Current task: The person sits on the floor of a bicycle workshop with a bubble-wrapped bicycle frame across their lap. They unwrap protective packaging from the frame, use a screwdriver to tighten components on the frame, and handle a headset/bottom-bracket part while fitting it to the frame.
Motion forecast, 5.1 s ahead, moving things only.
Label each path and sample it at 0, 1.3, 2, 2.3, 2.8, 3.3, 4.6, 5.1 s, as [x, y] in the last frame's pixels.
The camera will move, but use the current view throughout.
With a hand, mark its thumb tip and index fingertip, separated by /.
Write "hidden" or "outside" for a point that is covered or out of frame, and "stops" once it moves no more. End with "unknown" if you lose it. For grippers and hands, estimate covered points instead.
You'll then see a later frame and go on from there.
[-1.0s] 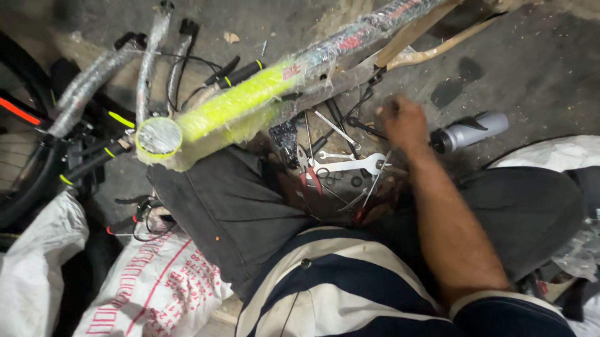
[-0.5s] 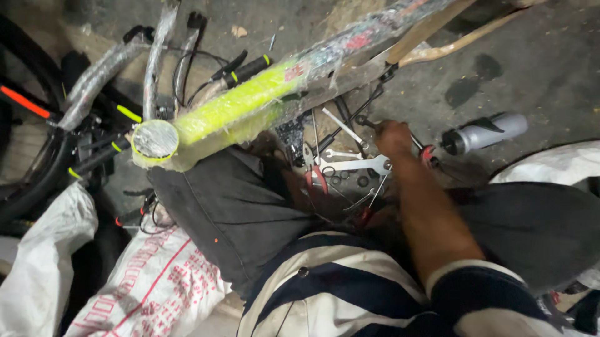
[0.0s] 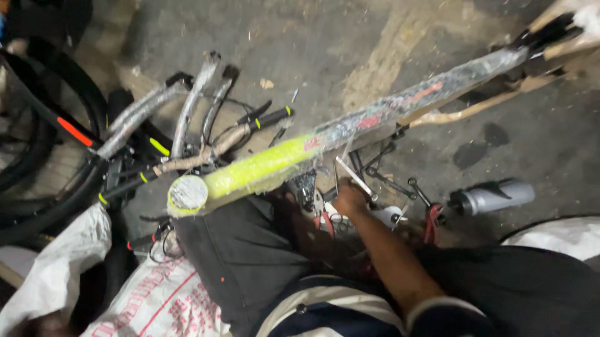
thin metal T-handle wrench: [337, 178] [422, 126] [425, 123] [427, 122] [430, 119] hidden hidden [407, 150]
left hand: [96, 318]/[79, 309] [351, 151]/[357, 135] [340, 160]/[344, 139] [342, 156]/[347, 136] [370, 141]/[365, 137] [360, 142]/[366, 124] [375, 129]/[376, 115] [370, 146]/[373, 141]
right hand: [332, 194]/[336, 184] [388, 129]/[410, 113] [364, 131]/[378, 112] [361, 128]/[367, 119] [399, 113]/[411, 106] [380, 118]/[394, 104] [375, 118]/[379, 116] [375, 162]/[388, 162]

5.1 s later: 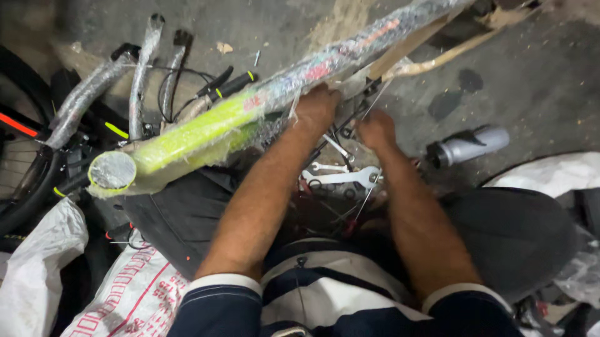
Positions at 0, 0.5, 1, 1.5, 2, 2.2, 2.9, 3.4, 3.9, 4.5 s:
grey plastic water bottle: [472, 145] [472, 145] [464, 133] [371, 152] [360, 164] [357, 168] [340, 193] [333, 201] [329, 178] [344, 156]
black bottle cap: [436, 155] [436, 155] hidden hidden hidden hidden hidden hidden [365, 141] [385, 115]
left hand: [336, 100]/[339, 95] [306, 184]/[311, 162] [313, 176]/[319, 153] [365, 160]/[380, 148] [347, 187]/[357, 176] [341, 188]/[351, 177] [331, 231]/[346, 196] [323, 242]/[338, 201] [344, 230]/[359, 196] [389, 186]/[388, 175]
right hand: [344, 118]/[358, 116] [358, 167]/[368, 164] [433, 121]/[441, 140] [364, 154]/[382, 135] [340, 169]/[352, 145] [343, 175]/[354, 150] [348, 217]/[338, 210] [379, 228]/[380, 194] [393, 195]/[390, 178] [434, 172]/[400, 163]

